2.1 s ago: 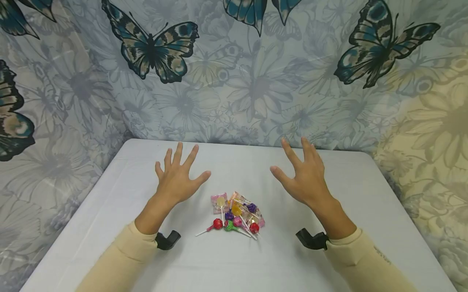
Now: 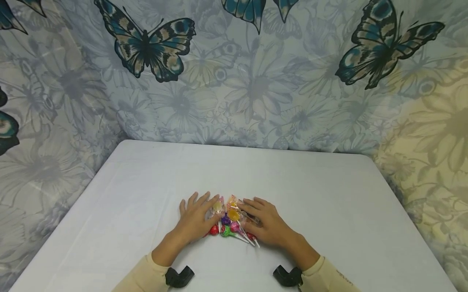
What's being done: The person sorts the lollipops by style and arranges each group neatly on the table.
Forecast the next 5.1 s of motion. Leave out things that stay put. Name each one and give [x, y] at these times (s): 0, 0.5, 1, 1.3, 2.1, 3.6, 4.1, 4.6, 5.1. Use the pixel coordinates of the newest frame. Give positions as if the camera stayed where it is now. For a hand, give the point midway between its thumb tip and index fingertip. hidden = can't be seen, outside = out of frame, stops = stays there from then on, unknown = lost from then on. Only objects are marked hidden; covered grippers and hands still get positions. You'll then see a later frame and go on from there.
flat lollipop in pink wrapper: [217, 208] [217, 210] [217, 209] [217, 206] [213, 183] [206, 161] stops
left hand: [226, 207] [225, 210] [223, 208] [222, 205] [216, 179] [207, 158] [209, 157] [210, 159] [209, 160]

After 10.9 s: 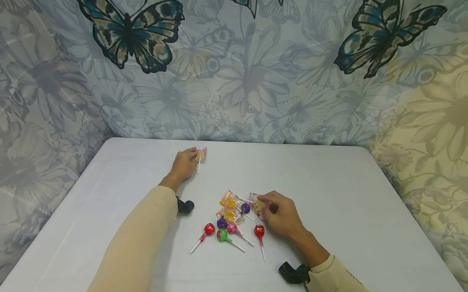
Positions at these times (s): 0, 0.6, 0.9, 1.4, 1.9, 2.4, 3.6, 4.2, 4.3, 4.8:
flat lollipop in pink wrapper: [258, 206] [263, 195] [266, 193] [268, 190] [269, 189] [271, 190] [266, 170] [252, 154] [249, 152] [237, 147]
right hand: [268, 204] [274, 196] [277, 192] [277, 191] [278, 188] [279, 188] [274, 168] [259, 150] [256, 148] [243, 143]

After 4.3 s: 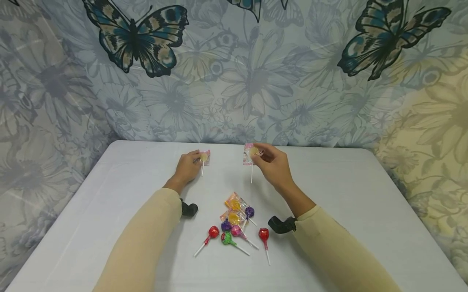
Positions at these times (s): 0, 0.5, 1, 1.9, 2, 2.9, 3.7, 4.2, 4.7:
flat lollipop in pink wrapper: [252, 154] [241, 149] [234, 153] [230, 158] stops
right hand: [259, 151] [247, 145] [240, 150] [236, 156] [235, 156] [236, 155] [243, 148] [250, 156] [247, 176]

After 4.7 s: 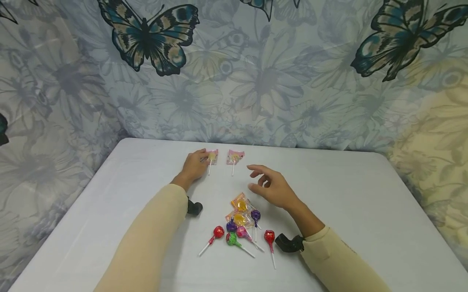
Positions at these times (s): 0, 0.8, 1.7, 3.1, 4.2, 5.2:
flat lollipop in orange wrapper: [241, 205] [241, 205] [241, 204] [245, 189] [261, 152] [257, 155]
right hand: [254, 177] [250, 201] [251, 201] [257, 189] [272, 151] [267, 152]

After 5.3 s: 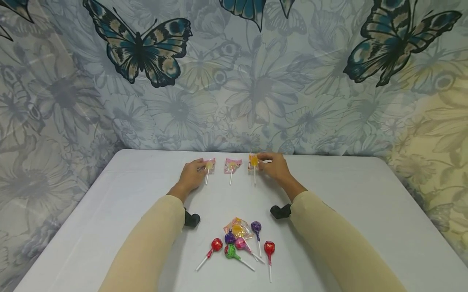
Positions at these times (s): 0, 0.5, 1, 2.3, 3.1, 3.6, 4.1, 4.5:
right hand: [265, 161] [264, 164] [265, 166] [269, 159] [269, 170] [264, 184] [251, 203] [245, 214]

